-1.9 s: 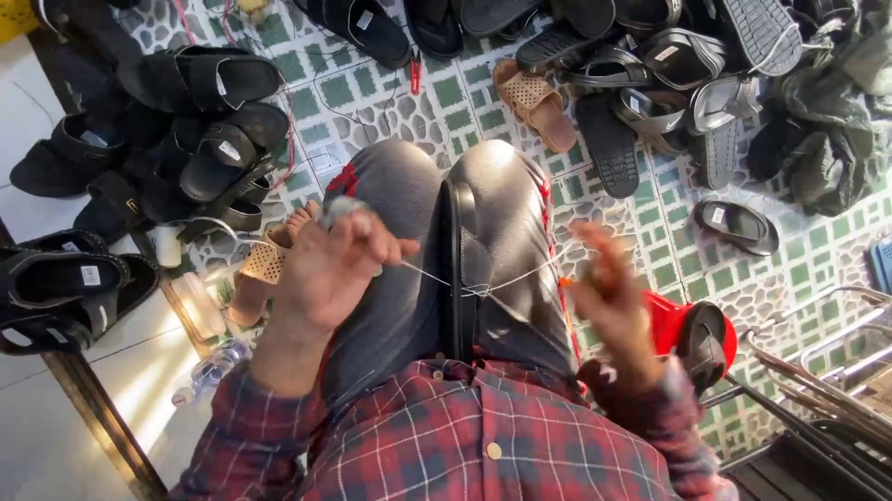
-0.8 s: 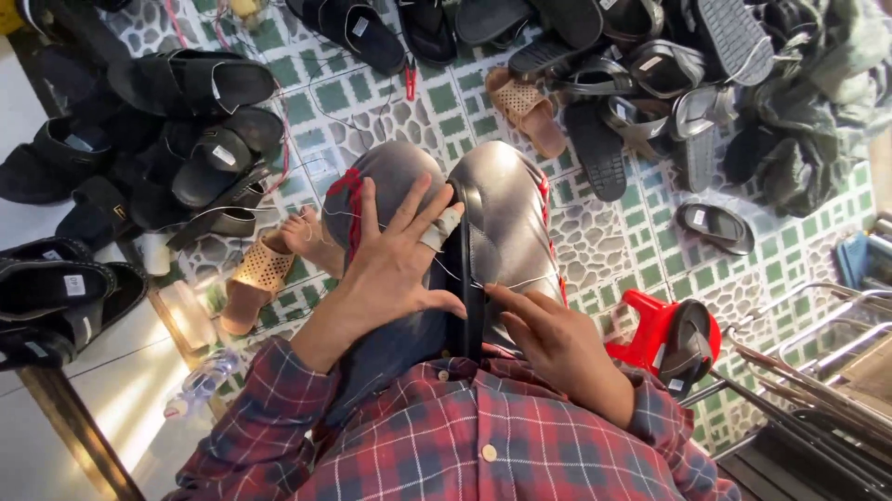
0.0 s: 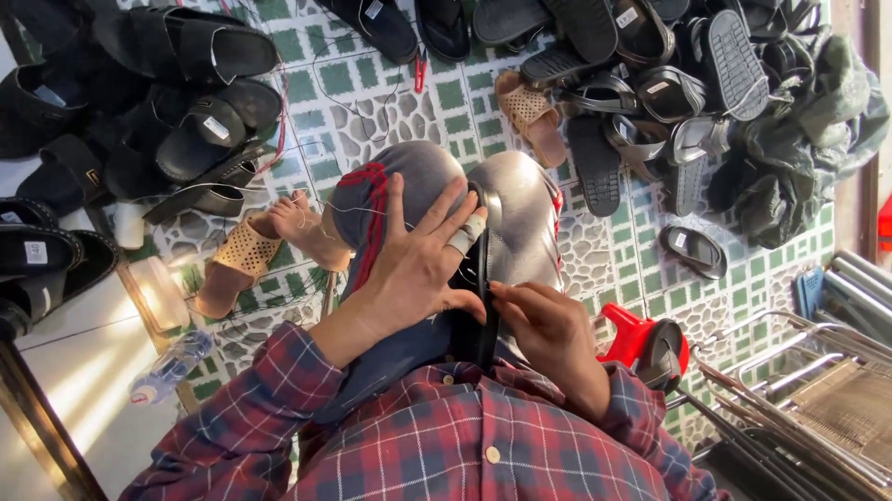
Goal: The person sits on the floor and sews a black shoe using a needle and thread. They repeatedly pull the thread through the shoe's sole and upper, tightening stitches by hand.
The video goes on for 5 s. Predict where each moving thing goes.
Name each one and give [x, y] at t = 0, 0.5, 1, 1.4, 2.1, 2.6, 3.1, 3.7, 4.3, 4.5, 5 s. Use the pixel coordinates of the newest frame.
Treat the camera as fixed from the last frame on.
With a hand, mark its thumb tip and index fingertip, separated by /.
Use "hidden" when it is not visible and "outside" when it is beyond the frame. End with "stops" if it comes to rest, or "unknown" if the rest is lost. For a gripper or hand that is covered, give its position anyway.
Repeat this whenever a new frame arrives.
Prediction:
wooden-handled sewing awl: [491, 288] [483, 292] [478, 295] [508, 350] [507, 302] [658, 262] [542, 307] [523, 283] [490, 274] [489, 272] [483, 272]
white thread: [464, 280] [465, 286] [461, 300] [467, 286] [470, 278] [473, 277] [467, 247] [449, 261] [458, 262] stops
left hand: [483, 321]/[483, 212] [453, 325]/[467, 329] [455, 304]/[442, 306] [430, 212]/[400, 231] [430, 262]/[389, 282] [407, 294]/[410, 303] [484, 1]/[469, 42] [387, 152]/[350, 134] [469, 316]/[474, 202] [471, 316]/[475, 202] [478, 309]/[470, 200]
right hand: [499, 306]/[490, 294] [502, 311]/[487, 296] [512, 322]/[493, 297] [525, 364]/[507, 343] [526, 323]/[501, 311] [642, 264]/[671, 228] [517, 317]/[513, 313] [534, 309]/[519, 275] [517, 295]/[490, 267] [523, 291]/[489, 266] [509, 291]/[483, 273]

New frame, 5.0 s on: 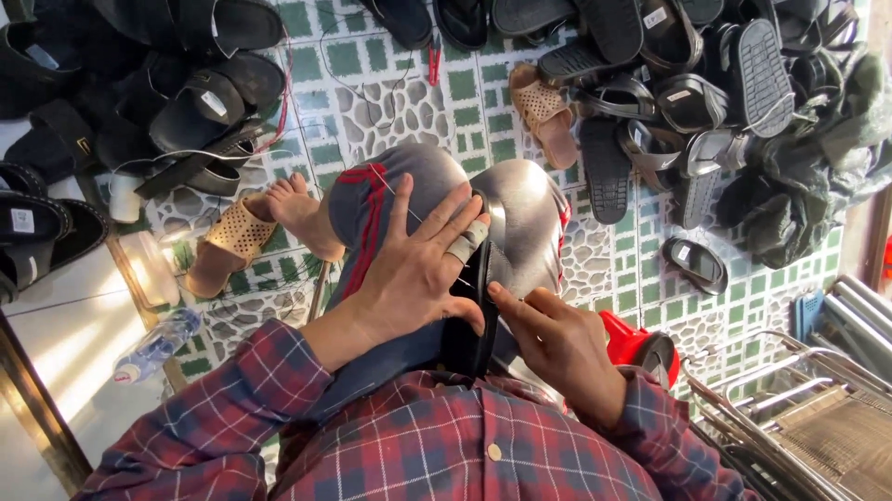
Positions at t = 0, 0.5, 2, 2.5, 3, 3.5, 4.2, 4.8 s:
wooden-handled sewing awl: [492, 291] [483, 293] [521, 305] [533, 329] [545, 305] [557, 281] [546, 280] [501, 277]
white thread: [464, 284] [460, 303] [481, 283] [488, 285] [470, 286] [496, 274] [500, 248] [468, 248]
left hand: [483, 330]/[486, 216] [448, 316]/[419, 317] [428, 219]/[413, 247] [449, 225]/[418, 239] [410, 290]/[437, 269] [549, 96]/[546, 134] outside/[543, 16] [418, 105]/[427, 82]
right hand: [517, 313]/[492, 293] [516, 314]/[492, 294] [531, 333]/[515, 306] [561, 345]/[528, 332] [873, 312]/[806, 294] [525, 298]/[522, 286] [515, 303]/[513, 305] [520, 309]/[510, 270]

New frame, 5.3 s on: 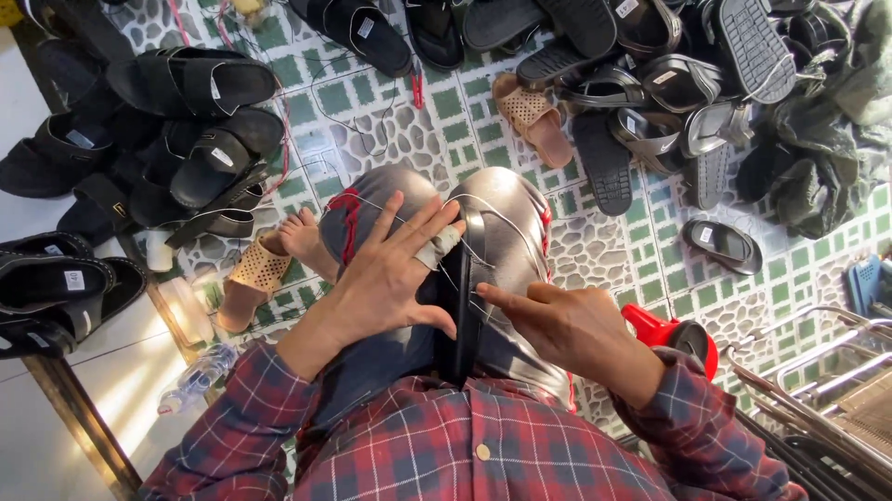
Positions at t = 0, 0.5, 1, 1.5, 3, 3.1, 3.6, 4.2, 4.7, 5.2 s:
wooden-handled sewing awl: [479, 292] [479, 289] [471, 293] [472, 298] hidden hidden [510, 345] [524, 284] [486, 279] [479, 280]
white thread: [452, 280] [452, 280] [447, 313] [452, 303] [447, 280] [443, 285] [467, 278] [445, 275] [454, 275] [454, 275]
left hand: [457, 343]/[469, 223] [478, 336]/[472, 224] [434, 331]/[435, 328] [451, 312]/[435, 314] [388, 309]/[360, 320] [393, 324]/[390, 327] [492, 113]/[487, 142] [358, 153]/[336, 109] [467, 324]/[468, 214] [478, 324]/[466, 215]
right hand: [516, 314]/[478, 289] [499, 309]/[478, 295] [499, 305]/[477, 293] [511, 312]/[482, 298] [790, 305]/[808, 298] [799, 295]/[806, 299] [485, 356]/[504, 362] [540, 301]/[524, 271] [515, 302]/[486, 275] [502, 297]/[478, 287]

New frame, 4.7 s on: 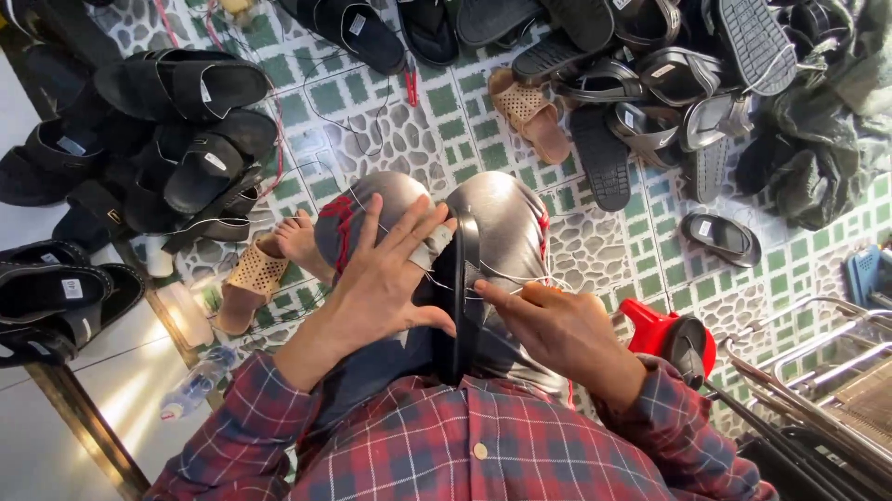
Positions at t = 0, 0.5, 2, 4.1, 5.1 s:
wooden-handled sewing awl: [478, 289] [471, 289] [541, 313] hidden [552, 242]
white thread: [445, 285] [445, 285] [483, 299] [440, 279] [483, 273]
left hand: [459, 335]/[458, 223] [470, 335]/[457, 224] [440, 283]/[416, 287] [355, 298]/[375, 297] [419, 34]/[412, 52]
right hand: [508, 313]/[477, 285] [495, 307]/[470, 297] [566, 348]/[539, 315] [857, 314]/outside [542, 259]/[539, 229]

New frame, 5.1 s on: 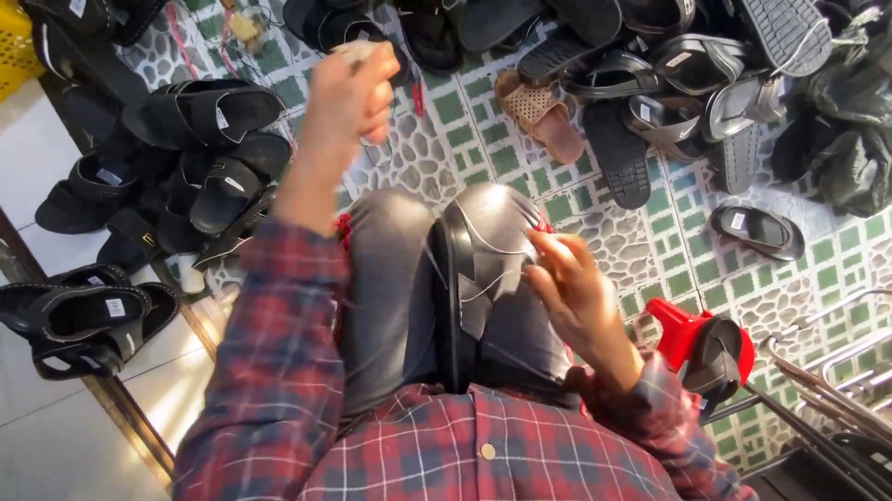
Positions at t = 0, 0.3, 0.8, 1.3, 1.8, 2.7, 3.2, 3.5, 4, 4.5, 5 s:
wooden-handled sewing awl: [538, 257] [473, 288] [469, 290] [470, 293] [464, 295] [477, 301] [506, 345] [498, 312] [871, 307] [511, 336] [623, 248]
white thread: [467, 292] [429, 273] [436, 283] [436, 283] [434, 297] [447, 305] [459, 299] [454, 287] [424, 293] [456, 300] [457, 290]
left hand: [390, 59]/[386, 77] [361, 198]/[346, 154] [453, 338]/[447, 225] [462, 337]/[447, 226] [426, 321]/[394, 298] [440, 302]/[417, 306] [385, 206]/[370, 242] [375, 230]/[346, 264] [350, 316]/[333, 325] [422, 162]/[433, 180] [359, 46]/[371, 57]
right hand: [528, 275]/[525, 245] [506, 312]/[476, 287] [504, 311]/[469, 291] [504, 312]/[468, 293] [491, 312]/[466, 299] [518, 326]/[493, 311] [523, 357]/[505, 340] [506, 330]/[492, 314] [816, 326]/[801, 335] [491, 344]/[482, 330] [591, 244]/[586, 236]

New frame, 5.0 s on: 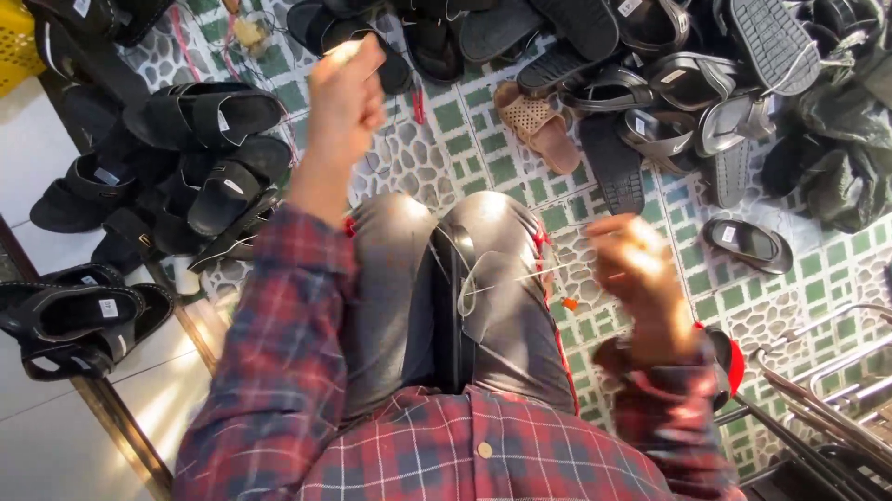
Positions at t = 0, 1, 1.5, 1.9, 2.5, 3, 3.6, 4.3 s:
wooden-handled sewing awl: [627, 250] [478, 281] [477, 280] [470, 277] [475, 285] [475, 284] [550, 334] [518, 310]
white thread: [464, 289] [446, 270] [446, 270] [437, 293] [450, 292] [452, 295] [477, 301] [476, 285]
left hand: [373, 48]/[384, 59] [464, 323]/[455, 214] [479, 320]/[460, 217] [428, 306]/[400, 305] [453, 301]/[440, 297] [451, 300]/[438, 300] [416, 259]/[415, 274] [390, 244]/[375, 231]
right hand: [596, 246]/[591, 239] [508, 303]/[477, 279] [494, 302]/[474, 285] [494, 300]/[478, 288] [494, 301]/[473, 288] [506, 306]/[480, 288] [573, 367]/[548, 338] [522, 332]/[515, 315]

